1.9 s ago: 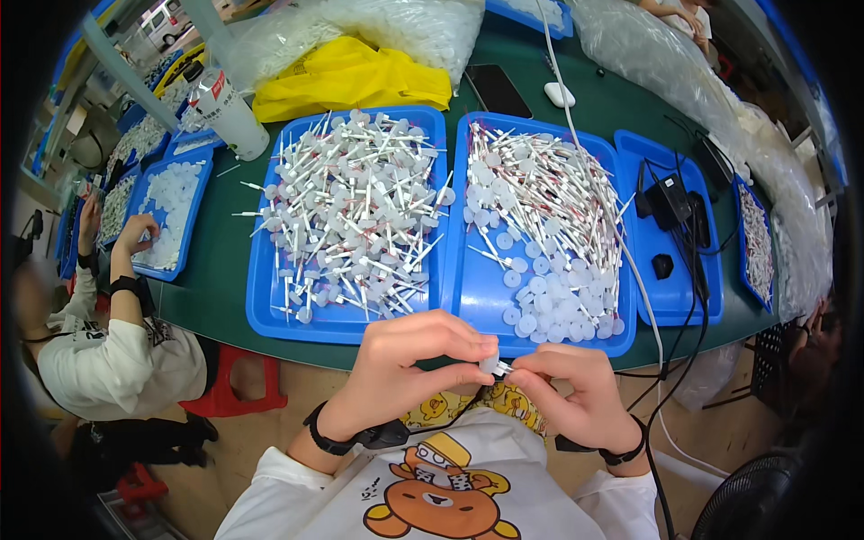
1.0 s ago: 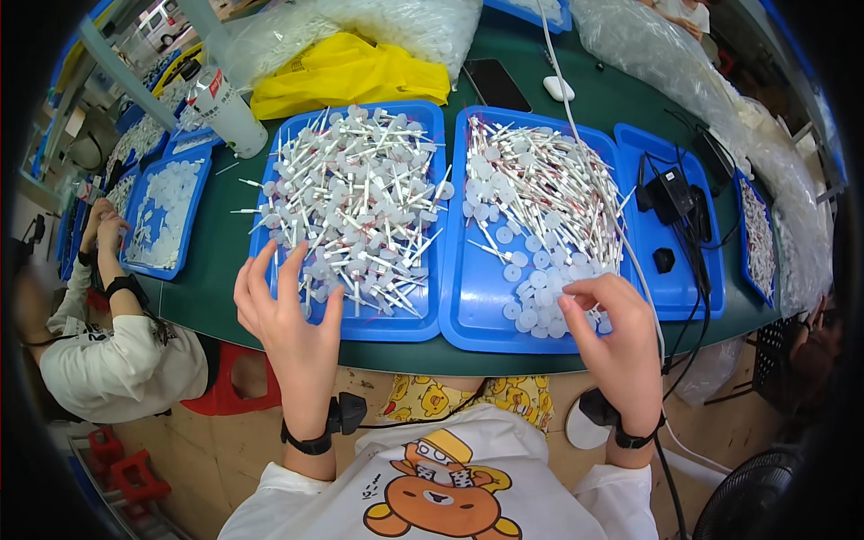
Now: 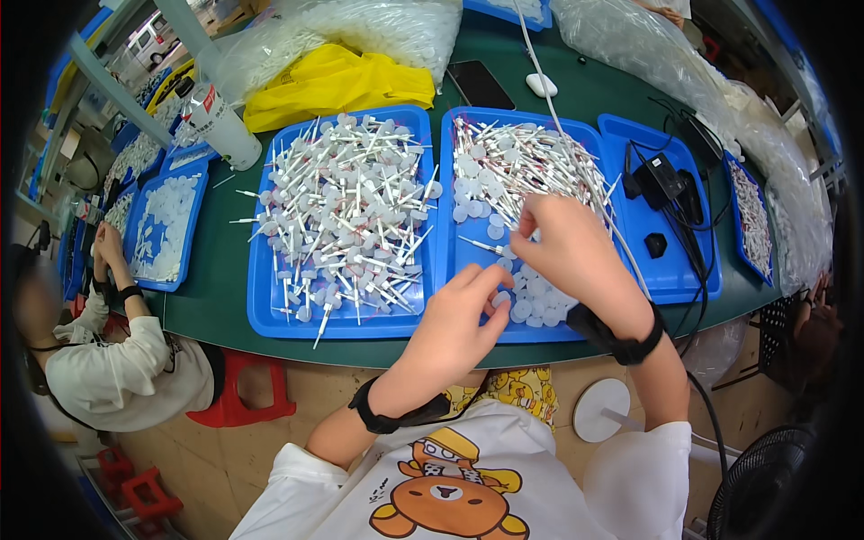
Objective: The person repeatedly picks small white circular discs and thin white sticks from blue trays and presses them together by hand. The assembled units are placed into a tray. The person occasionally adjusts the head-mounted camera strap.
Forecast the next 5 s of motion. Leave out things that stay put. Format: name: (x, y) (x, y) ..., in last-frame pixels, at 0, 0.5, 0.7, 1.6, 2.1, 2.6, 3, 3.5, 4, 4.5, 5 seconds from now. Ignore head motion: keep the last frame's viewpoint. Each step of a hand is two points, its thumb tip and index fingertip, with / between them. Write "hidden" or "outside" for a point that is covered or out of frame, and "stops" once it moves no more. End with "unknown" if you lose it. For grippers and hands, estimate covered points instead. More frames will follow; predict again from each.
translucent white disc: (501, 300) (481, 297) (482, 301) (494, 322) (496, 340) hidden hidden hidden hidden hidden hidden
thin white stick with red wire: hidden (522, 323) (518, 325) (513, 322) (508, 342) hidden hidden hidden hidden hidden hidden
translucent white disc: (500, 253) (500, 253) (500, 253) (500, 253) (500, 253) (500, 253) (500, 267) (500, 281) (500, 291) (501, 296) (503, 303)
left hand: (503, 305)/(506, 290) (468, 305)/(485, 279) (466, 306)/(487, 276) (483, 338)/(496, 304) (485, 353)/(495, 329) (374, 305)/(361, 265) (505, 304)/(510, 274) (502, 290)/(507, 267) (500, 298)/(502, 279) (502, 304)/(502, 285) (503, 310)/(504, 292)
right hand: (517, 240)/(529, 231) (524, 334)/(517, 310) (523, 338)/(509, 309) (514, 335)/(523, 317) (511, 349)/(502, 349) (557, 262)/(570, 253) (516, 203)/(521, 196) (513, 202)/(520, 193) (515, 212)/(527, 207) (522, 163)/(536, 189) (513, 222)/(524, 219)

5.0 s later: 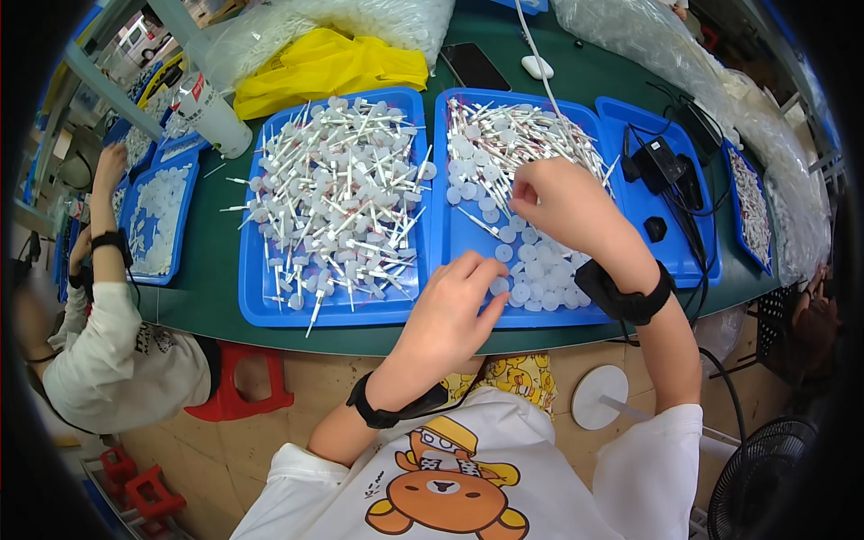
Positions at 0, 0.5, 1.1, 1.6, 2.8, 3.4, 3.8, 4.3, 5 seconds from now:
translucent white disc: (499, 286) (499, 289) (485, 296) (496, 302) (509, 311) (502, 341) (501, 357) (406, 290) hidden
thin white stick with red wire: (478, 220) (469, 226) (570, 226) (565, 278) (553, 300) (526, 336) (518, 354) (429, 279) hidden
left hand: (500, 295)/(501, 276) (502, 304)/(501, 279) (492, 317)/(496, 278) (495, 324)/(498, 274) (504, 337)/(509, 293) (495, 363)/(504, 331) (493, 374)/(509, 343) (399, 310)/(394, 281) (468, 280)/(479, 256)
right hand: (508, 203)/(520, 200) (483, 241)/(493, 229) (562, 250)/(561, 232) (548, 300)/(561, 275) (532, 314)/(548, 296) (523, 352)/(535, 335) (519, 370)/(518, 358) (545, 305)/(546, 285) (524, 208)/(537, 204)

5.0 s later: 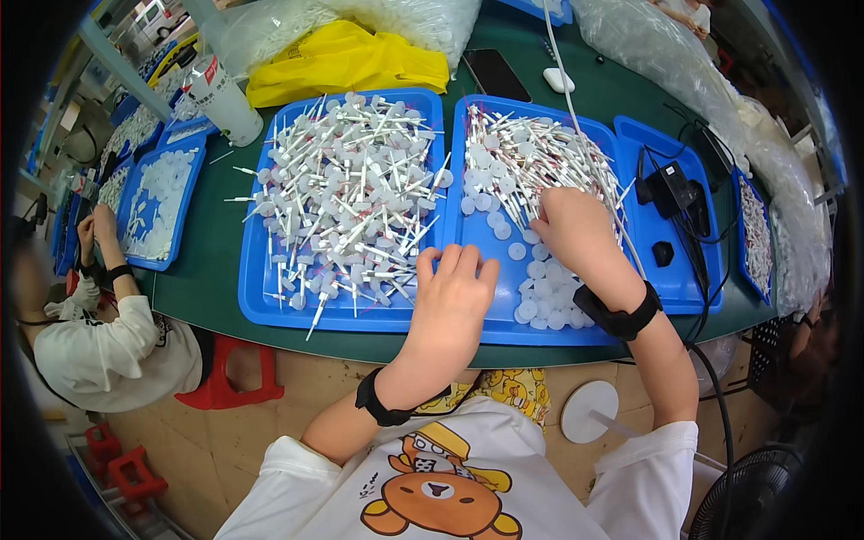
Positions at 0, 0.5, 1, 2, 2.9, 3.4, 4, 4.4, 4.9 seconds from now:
translucent white disc: (489, 286) (494, 297) (481, 302) (507, 352) hidden hidden hidden hidden hidden
thin white stick with red wire: hidden (555, 265) (530, 330) (520, 354) hidden hidden hidden hidden hidden
translucent white disc: hidden hidden hidden hidden hidden hidden (513, 246) (492, 290) (488, 311)
thin white stick with red wire: hidden hidden hidden hidden hidden hidden (558, 249) (559, 291) (541, 340)
left hand: (475, 292)/(488, 268) (494, 317)/(493, 281) (489, 326)/(482, 281) (499, 364)/(505, 335) (431, 301)/(436, 269) (502, 283)/(517, 239) (517, 279)/(522, 259) (496, 306)/(485, 282) (467, 306)/(499, 286)
right hand: (536, 222)/(549, 220) (556, 287)/(560, 267) (542, 349)/(537, 323) (522, 359)/(528, 345) (570, 267)/(576, 259) (520, 213)/(528, 212) (563, 264)/(567, 262) (567, 315)/(565, 295) (555, 353)/(548, 327)

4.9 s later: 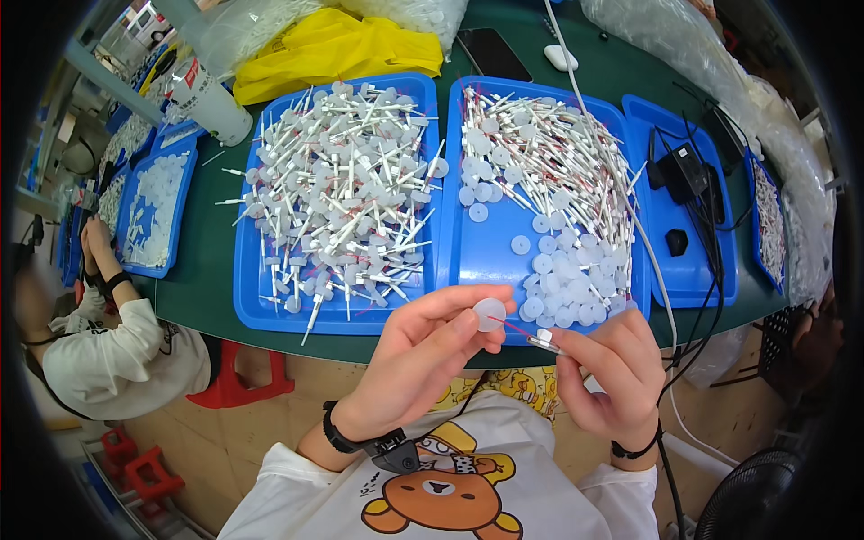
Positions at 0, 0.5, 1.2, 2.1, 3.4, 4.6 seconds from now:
translucent white disc: (489, 315) (495, 330) (501, 345) (515, 361) (443, 324) hidden
thin white stick with red wire: (547, 344) (553, 347) (566, 349) (544, 371) (481, 316) hidden
left hand: (464, 311)/(501, 286) (490, 353)/(505, 307) (494, 366)/(508, 321) (506, 389)/(520, 331) (441, 333)/(433, 310) (510, 283)/(519, 263)
right hand: (562, 357)/(555, 331) (585, 372)/(571, 333) (594, 378)/(583, 343) (551, 386)/(556, 360) (547, 337)/(554, 321) (527, 194)/(534, 190)

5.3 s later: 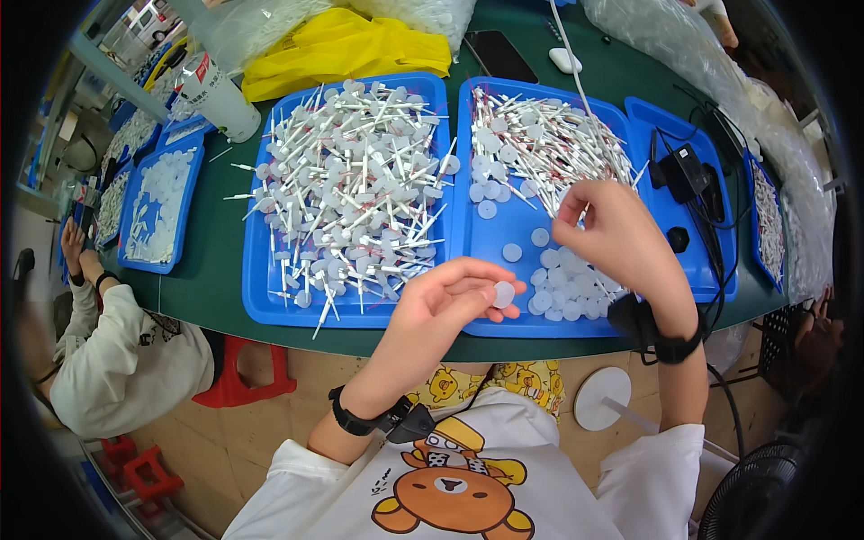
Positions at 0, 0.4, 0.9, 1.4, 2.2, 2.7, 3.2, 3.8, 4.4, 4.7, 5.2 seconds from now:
translucent white disc: (502, 294) (493, 286) (501, 302) (512, 309) (512, 352) (514, 374) hidden hidden hidden hidden hidden
thin white stick with red wire: hidden (553, 325) (550, 314) (555, 318) (536, 354) (528, 375) hidden hidden hidden hidden hidden
translucent white disc: (512, 252) (512, 252) (512, 252) (512, 252) (512, 252) (512, 252) (512, 252) (499, 269) (485, 285) (483, 294) (491, 299)
thin white stick with red wire: hidden hidden hidden hidden hidden hidden hidden hidden (589, 231) (550, 315) (547, 306)
left hand: (494, 290)/(508, 279) (470, 278)/(493, 263) (487, 307)/(502, 280) (499, 317)/(510, 286) (507, 369)/(512, 340) (505, 389)/(509, 358) (395, 288)/(391, 249) (491, 292)/(521, 273) (482, 296)/(484, 269) (470, 307)/(484, 275) (478, 313)/(489, 278)
right hand: (558, 233)/(569, 229) (566, 340)/(560, 313) (570, 338)/(565, 312) (575, 349)/(565, 326) (538, 363)/(543, 355) (536, 365)/(524, 391) (587, 253)/(597, 240) (521, 197)/(527, 191) (590, 238)/(588, 224) (581, 331)/(559, 302) (580, 333)/(562, 306)

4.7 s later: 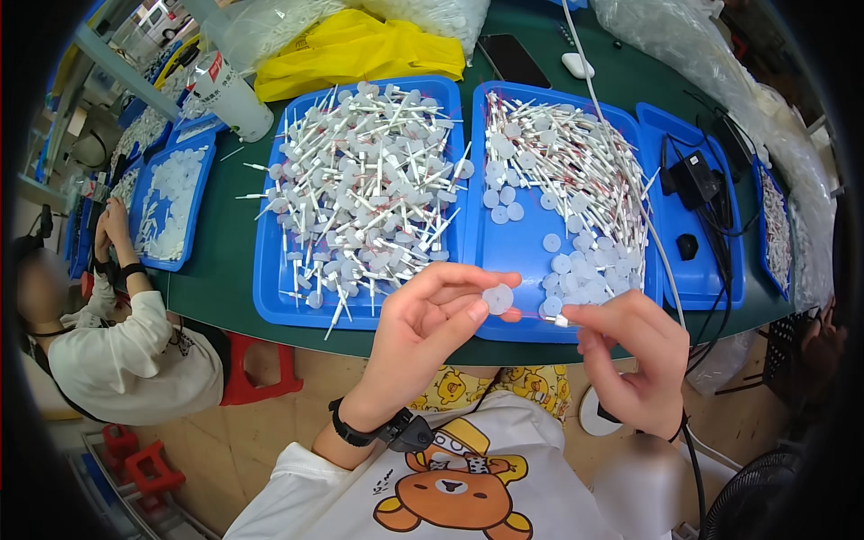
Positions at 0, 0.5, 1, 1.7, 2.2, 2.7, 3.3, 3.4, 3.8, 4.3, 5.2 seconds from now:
translucent white disc: (497, 298) (504, 303) (498, 306) (511, 316) (529, 327) (491, 303) (488, 315) (491, 317) (495, 327) (510, 332) (509, 320)
thin white stick with red wire: (562, 320) (558, 310) (558, 328) (557, 333) (547, 331) (576, 332) (545, 355) (548, 354) (545, 353) (567, 337) (549, 350)
left hand: (483, 310)/(497, 279) (491, 317)/(502, 282) (488, 316)/(497, 282) (499, 328)/(510, 296) (515, 351)/(529, 311) (490, 327)/(486, 285) (480, 322)/(464, 309) (481, 326)/(465, 307) (490, 332)/(487, 306) (490, 333)/(506, 312) (495, 337)/(505, 304)
right hand: (592, 336)/(571, 307) (590, 338)/(573, 311) (580, 349)/(567, 329) (582, 352)/(569, 331) (558, 344)/(566, 321) (576, 349)/(592, 326) (559, 373)/(566, 351) (562, 372)/(569, 350) (558, 370)/(566, 342) (575, 355)/(584, 328) (589, 379)/(571, 342)

